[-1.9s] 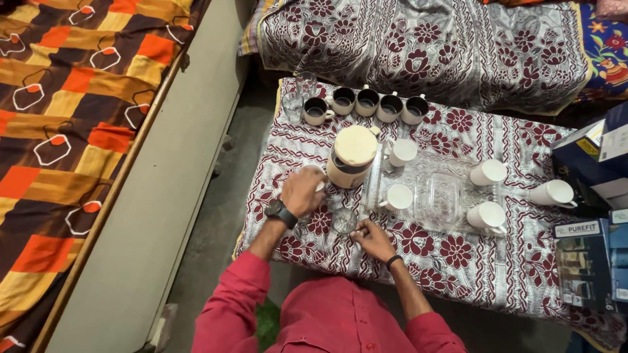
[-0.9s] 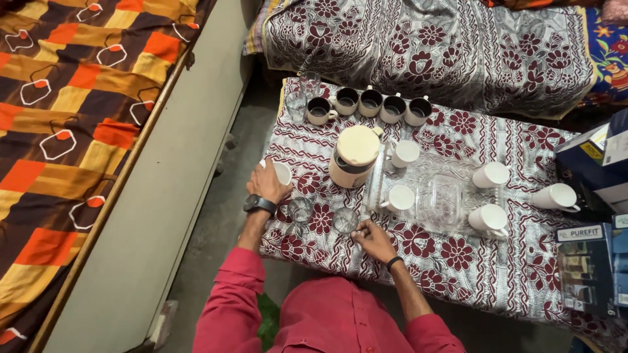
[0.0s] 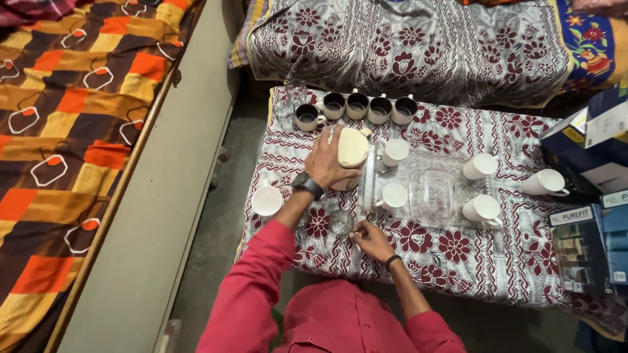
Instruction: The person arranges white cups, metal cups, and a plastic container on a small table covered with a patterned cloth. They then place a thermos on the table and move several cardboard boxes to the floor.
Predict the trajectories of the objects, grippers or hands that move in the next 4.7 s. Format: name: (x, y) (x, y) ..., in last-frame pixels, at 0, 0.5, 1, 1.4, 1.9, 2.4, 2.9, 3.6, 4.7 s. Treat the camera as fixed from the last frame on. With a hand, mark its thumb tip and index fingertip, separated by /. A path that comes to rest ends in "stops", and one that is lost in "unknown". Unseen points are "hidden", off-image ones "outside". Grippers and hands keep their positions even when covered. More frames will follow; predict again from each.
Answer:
large white mug: (267, 202) (267, 202) (267, 202) (267, 202) (264, 194) (327, 167) (324, 166) (326, 166) (321, 162)
cream thermos jug: (349, 158) (305, 144) (286, 148) stops
left hand: (358, 176)/(338, 124) (315, 148)/(291, 105) (294, 153)/(269, 113) (274, 196)/(252, 153) (266, 213)/(269, 174) (325, 187)/(337, 147) (321, 179)/(331, 147) (317, 166)/(338, 149) (275, 207)/(280, 193)

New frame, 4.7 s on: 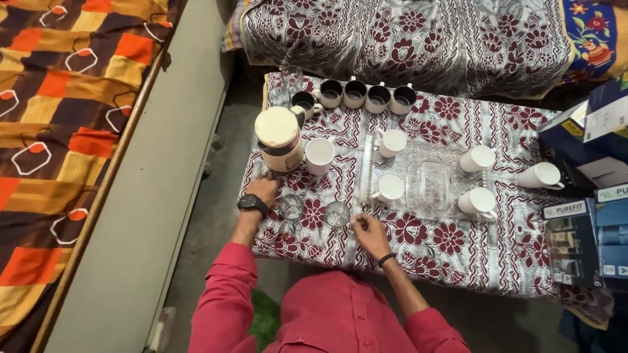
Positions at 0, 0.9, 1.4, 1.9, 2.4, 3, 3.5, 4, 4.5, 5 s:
cream cup with black interior: (304, 103) (304, 103) (304, 103) (305, 96) (343, 90) (346, 164) (346, 184) (349, 185) stops
left hand: (273, 197)/(278, 183) (278, 208)/(279, 170) (278, 202)/(279, 182) (281, 202)/(281, 167) (280, 202)/(276, 185) (276, 210)/(278, 175) (275, 207)/(279, 175) (313, 173)/(321, 169) (340, 192)/(360, 179) (354, 204)/(338, 186)
right hand: (352, 221)/(352, 223) (346, 151)/(348, 148) (317, 113)/(314, 107) (313, 107)/(309, 105) (356, 100)/(350, 96) (361, 163)/(353, 167) (362, 180)/(357, 184) (351, 236)/(355, 231) stops

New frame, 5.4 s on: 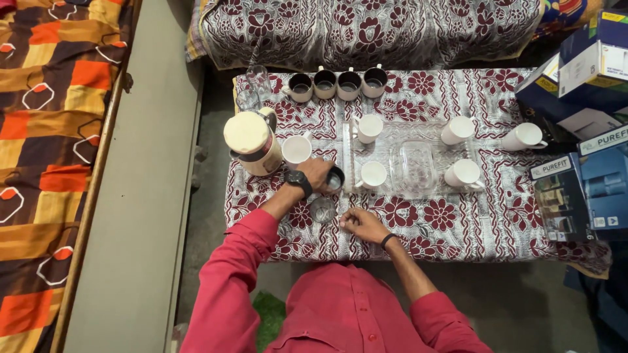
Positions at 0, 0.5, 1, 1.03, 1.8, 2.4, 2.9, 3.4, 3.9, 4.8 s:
cream cup with black interior: (348, 85) (348, 85) (348, 85) (348, 85) (348, 85) (348, 85) (348, 85) (354, 79) (322, 104) (328, 114)
left hand: (333, 187)/(328, 169) (336, 189)/(328, 168) (337, 188)/(325, 170) (336, 188)/(323, 171) (282, 183)/(278, 181) (286, 188)/(278, 179) (290, 186)/(276, 171) (289, 185)/(271, 170) (292, 188)/(269, 172) (289, 189)/(268, 176)
right hand: (342, 225)/(343, 223) (342, 225)/(344, 222) (341, 225)/(344, 223) (341, 225)/(344, 223) (344, 225)/(346, 222) (355, 158)/(355, 154) (347, 98)/(348, 93) (360, 83)/(356, 83) (335, 108)/(330, 109) (329, 127)/(330, 95)

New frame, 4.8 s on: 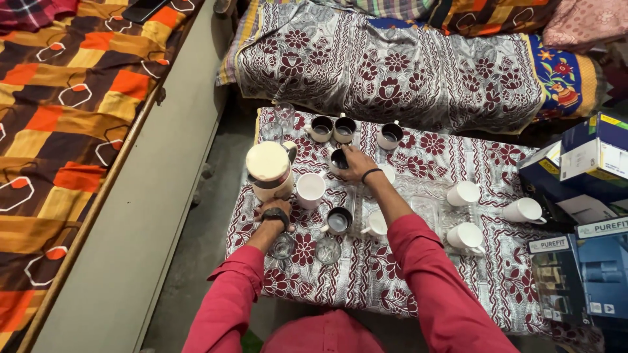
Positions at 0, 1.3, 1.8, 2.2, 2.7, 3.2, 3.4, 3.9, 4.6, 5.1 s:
cream cup with black interior: (339, 221) (339, 221) (339, 221) (336, 227) (333, 231) (331, 239) stops
clear drinking glass: (328, 250) (328, 250) (328, 250) (328, 250) (325, 264) (341, 278) (341, 278) (340, 278) (345, 292) (330, 282)
left hand: (290, 227)/(272, 210) (290, 233)/(275, 214) (290, 221)/(288, 218) (331, 230)/(322, 226) (326, 231)/(317, 226) (325, 238)/(315, 233) (323, 237)/(314, 235) (330, 226)/(327, 226) (358, 281)/(345, 269) (316, 241)/(311, 238)
right hand: (339, 173)/(344, 145) (376, 152)/(378, 143) (362, 262)/(364, 267) (354, 273)/(359, 279) (312, 281)/(331, 253) (328, 292)/(345, 265) (327, 296)/(346, 264) (332, 305)/(352, 274) (332, 304)/(345, 287) (326, 300)/(333, 271)

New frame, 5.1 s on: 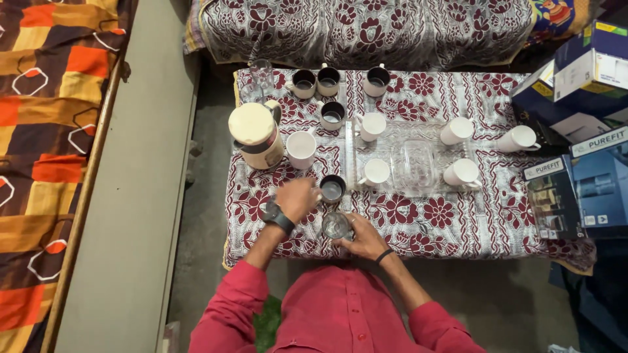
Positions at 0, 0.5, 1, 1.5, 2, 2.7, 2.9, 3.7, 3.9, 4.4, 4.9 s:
cream cup with black interior: (377, 81) (377, 81) (377, 81) (385, 75) (402, 79) (491, 104) (485, 109) (483, 115) (489, 113) stops
left hand: (318, 189)/(313, 188) (264, 191)/(245, 170) (268, 191)/(257, 166) (267, 189)/(260, 169) (263, 191)/(256, 168) (257, 189)/(248, 171) (251, 180)/(248, 169) (261, 185)/(253, 165) (261, 186)/(254, 167) (260, 187)/(252, 166) (259, 180)/(252, 163)
right hand: (334, 243)/(338, 216) (367, 200)/(363, 193) (372, 125)/(372, 117) (384, 85)/(387, 74) (408, 88)/(406, 82) (496, 106)/(494, 105) (490, 117)/(486, 111) (484, 118)/(489, 114) (487, 118)/(493, 115) (486, 122)/(493, 120) (488, 121)/(494, 114)

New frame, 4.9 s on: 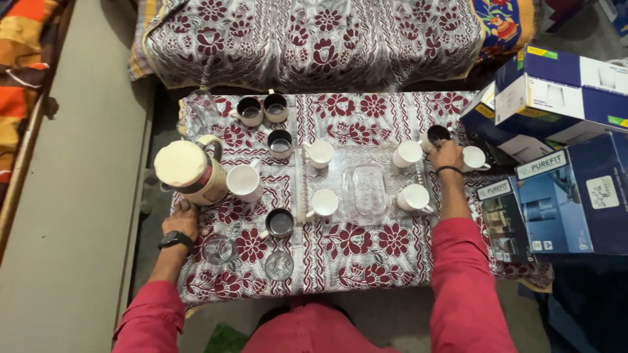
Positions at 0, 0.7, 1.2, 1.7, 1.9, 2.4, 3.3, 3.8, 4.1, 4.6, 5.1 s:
cream cup with black interior: (275, 107) (275, 107) (270, 101) (284, 93) (292, 94) (301, 140) (381, 211) (485, 232) (482, 237) (462, 245) (471, 246)
left hand: (199, 221)/(190, 204) (205, 227)/(189, 196) (206, 226)/(189, 194) (208, 228)/(194, 198) (207, 227)/(192, 196) (193, 229)/(190, 225) (371, 210)/(373, 203) (394, 288)/(403, 264) (404, 287)/(413, 266) (402, 284)/(410, 268) (390, 289)/(409, 271)
right hand: (429, 147)/(435, 140) (321, 115)/(319, 103) (272, 112)/(272, 106) (291, 100)/(291, 96) (300, 109)/(299, 104) (310, 158)/(306, 151) (392, 223)/(394, 211) (500, 246)/(504, 235) (488, 240)/(497, 233) (468, 247)/(465, 259) (467, 259)/(486, 238)

